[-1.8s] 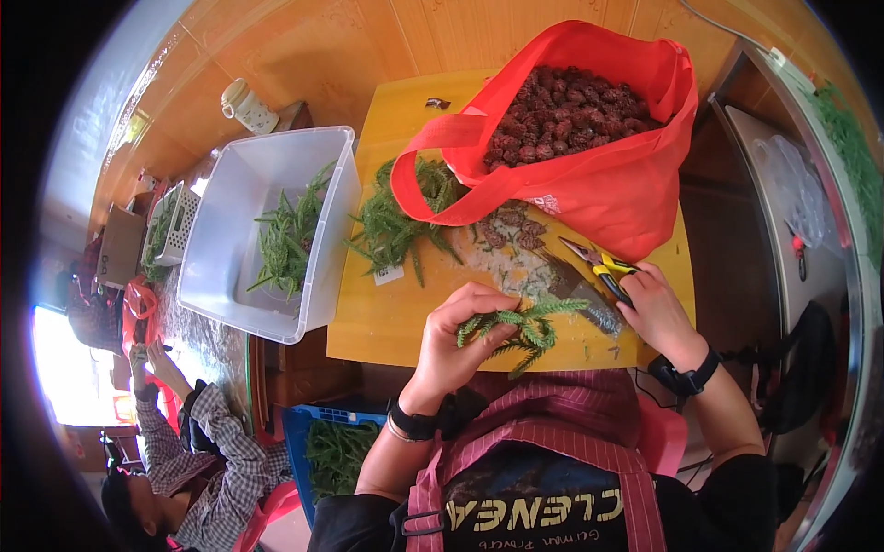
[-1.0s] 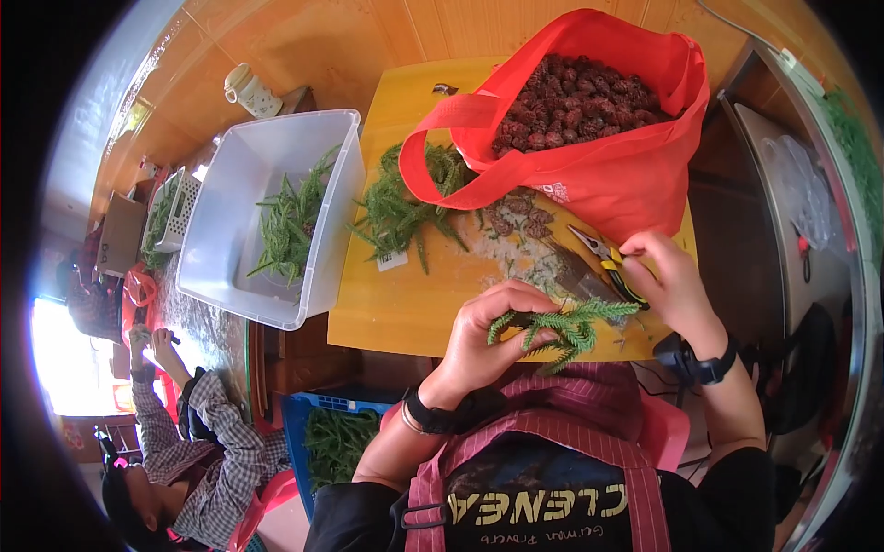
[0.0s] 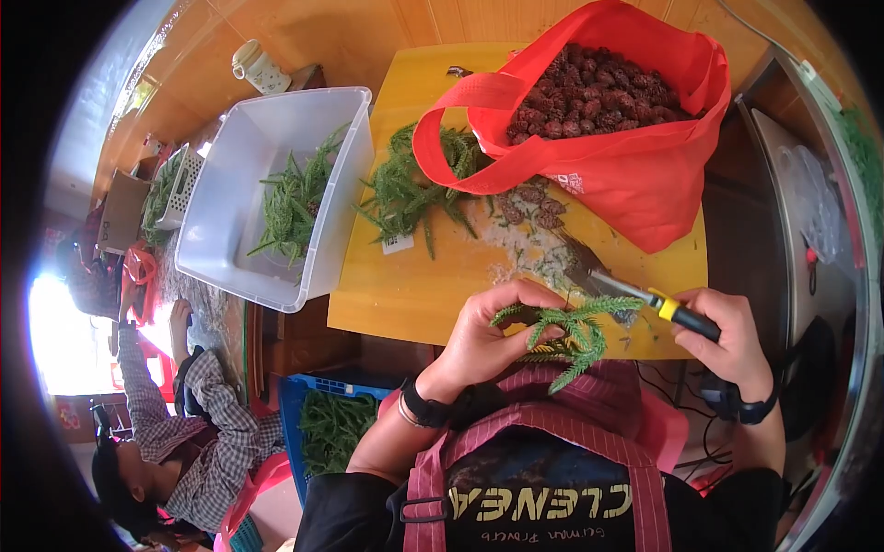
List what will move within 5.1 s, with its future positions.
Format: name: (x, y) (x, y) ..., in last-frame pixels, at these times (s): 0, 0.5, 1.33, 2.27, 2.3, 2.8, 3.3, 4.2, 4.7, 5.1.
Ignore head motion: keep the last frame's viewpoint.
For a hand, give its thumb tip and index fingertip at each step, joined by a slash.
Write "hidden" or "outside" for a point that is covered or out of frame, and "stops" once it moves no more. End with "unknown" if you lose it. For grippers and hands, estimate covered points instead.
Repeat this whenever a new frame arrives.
yellow and black needle-nose pliers: (656, 301) (659, 313) (661, 322) (663, 330) (663, 330) (661, 346) (669, 345) (656, 312) (652, 317) (647, 321)
green pine sprig wreath with pinecone: (569, 328) (565, 332) (571, 349) (568, 345) (568, 345) (565, 351) (560, 349) (561, 341) stops
left hand: (556, 335)/(558, 308) (545, 335)/(555, 317) (562, 349)/(564, 332) (557, 346)/(559, 330) (557, 347)/(558, 330) (553, 351)/(565, 326) (546, 349)/(565, 317) (550, 339)/(550, 318) stops
right hand: (677, 332)/(690, 322) (682, 351)/(703, 331) (688, 352)/(708, 327) (691, 362)/(716, 333) (692, 362)/(715, 334) (695, 359)/(689, 357) (722, 382)/(698, 393) (701, 344)/(702, 328) (693, 344)/(706, 332) (688, 346)/(703, 336)

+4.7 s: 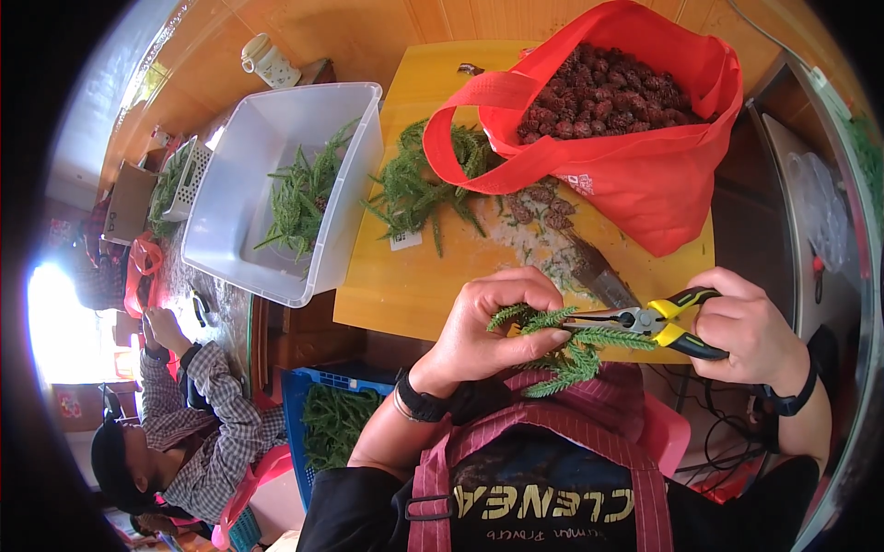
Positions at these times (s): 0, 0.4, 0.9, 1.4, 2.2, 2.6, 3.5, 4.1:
yellow and black needle-nose pliers: (658, 322) (652, 325) (650, 319) (646, 321) (677, 322) (652, 323) stops
green pine sprig wreath with pinecone: (566, 342) (562, 343) (563, 345) (565, 343) (566, 310) (561, 310) (565, 314) (568, 309)
left hand: (557, 340)/(555, 321) (555, 338)/(552, 324) (555, 334)/(553, 324) (559, 336)/(556, 325) (560, 318)/(539, 297) (536, 314)/(542, 306) (557, 319)/(544, 308) (565, 318)/(539, 296)
right hand: (698, 349)/(710, 338) (692, 352)/(708, 342) (690, 350)/(703, 340) (684, 343)/(694, 337) (694, 361)/(712, 351) (682, 368)/(695, 357) (684, 366)/(700, 359) (683, 380)/(698, 363)

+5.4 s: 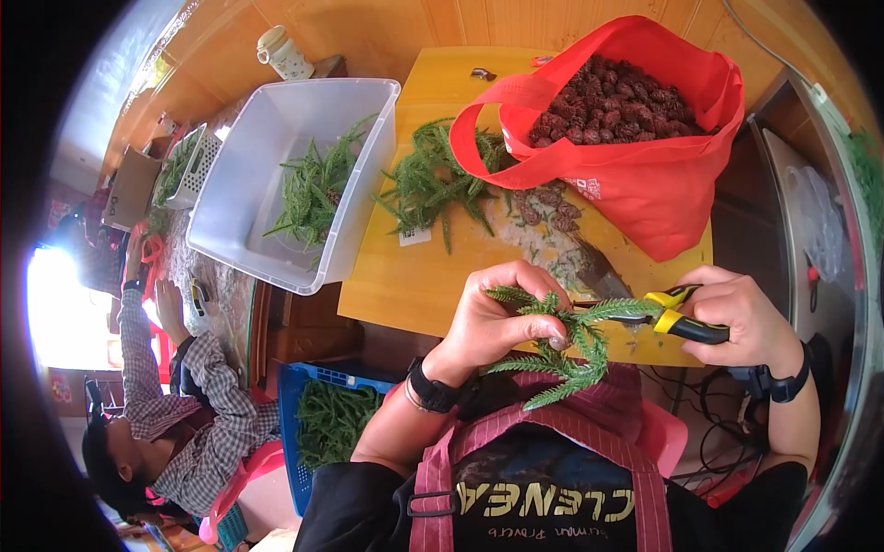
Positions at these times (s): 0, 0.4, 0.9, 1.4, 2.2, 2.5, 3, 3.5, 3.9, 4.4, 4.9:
green pine sprig wreath with pinecone: (570, 338) (570, 342) (573, 338) (575, 341) (577, 349) (578, 343) (572, 349) (570, 356) (569, 353) (573, 337) (576, 334)
left hand: (560, 332)/(548, 306) (560, 337)/(550, 311) (568, 335)/(552, 312) (567, 341)/(556, 317) (572, 341)/(561, 319) (573, 339)/(560, 317) (569, 338)/(558, 316) (576, 341)/(574, 329) (574, 338)/(572, 325) (579, 328)/(577, 300) (578, 330)/(581, 304)
right hand: (692, 349)/(697, 330) (693, 347)/(697, 328) (684, 347)/(690, 330) (686, 352)/(695, 334) (683, 360)/(686, 340) (683, 358)/(690, 340) (681, 354)/(687, 337) (674, 349)/(682, 334) (677, 347)/(692, 333) (693, 343)/(701, 330) (691, 349)/(695, 331)

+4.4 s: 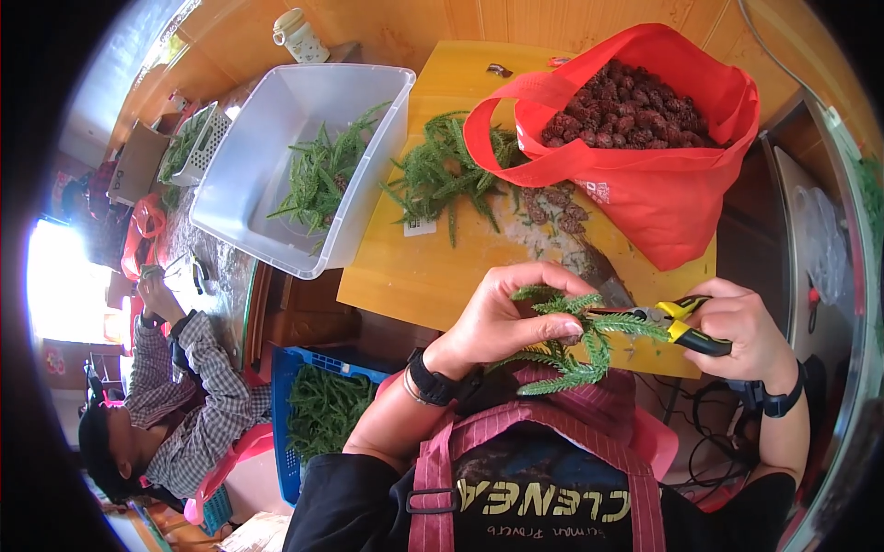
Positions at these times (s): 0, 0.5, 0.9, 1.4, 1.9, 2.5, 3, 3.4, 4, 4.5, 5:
left hand: (581, 329)/(581, 302) (580, 332)/(584, 306) (579, 334)/(583, 308) (578, 332)/(582, 306) (580, 333)/(582, 314) (579, 334)/(584, 309) (580, 337)/(583, 312) (583, 336)/(587, 314) (576, 324)/(578, 300) (572, 321)/(561, 293) (570, 327)/(565, 289)

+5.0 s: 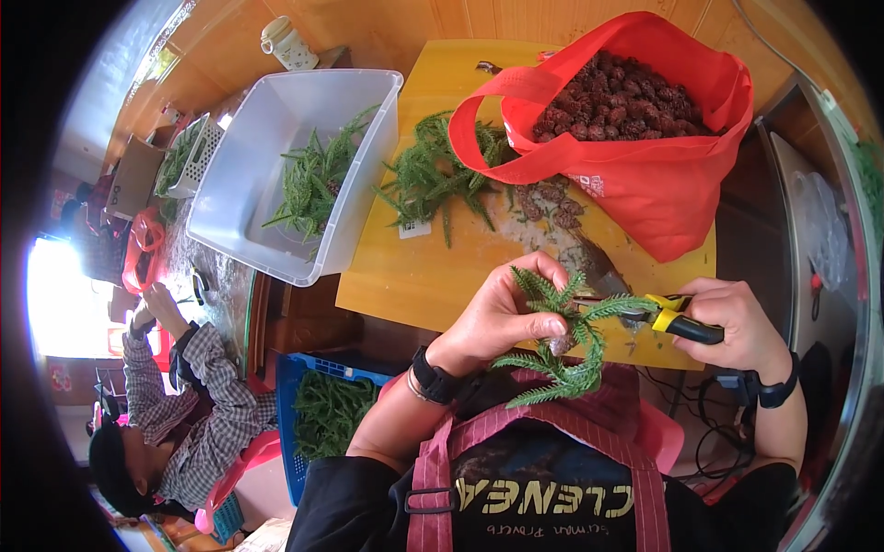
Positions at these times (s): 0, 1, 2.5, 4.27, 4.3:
yellow and black needle-nose pliers: (655, 312) (660, 314) (674, 296) (657, 277) (657, 277)
green pine sprig wreath with pinecone: (565, 334) (578, 337) (579, 324) (577, 295) (576, 295)
left hand: (567, 325)/(561, 287) (576, 346)/(567, 309) (577, 331)/(570, 296) (560, 302)/(553, 284) (559, 302)/(552, 285)
right hand: (681, 343)/(699, 333) (687, 351)/(705, 333) (695, 345)/(707, 323) (577, 322)/(593, 244) (578, 318)/(592, 245)

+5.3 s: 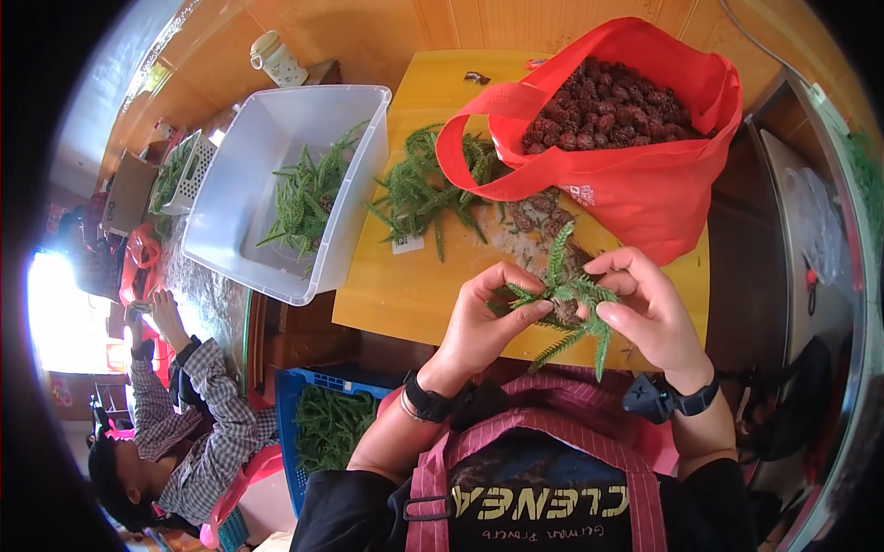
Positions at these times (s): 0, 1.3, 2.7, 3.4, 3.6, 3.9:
green pine sprig wreath with pinecone: (568, 304) (565, 287) (570, 297) (573, 290) (572, 284) (569, 277)
left hand: (547, 307)/(537, 293) (545, 304)/(535, 293) (550, 296)/(534, 287) (545, 330)/(533, 293) (548, 320)/(528, 301) (545, 305)/(520, 298)
right hand: (604, 307)/(594, 264) (595, 290)/(590, 274) (608, 266)/(585, 265) (608, 250)/(591, 243) stops

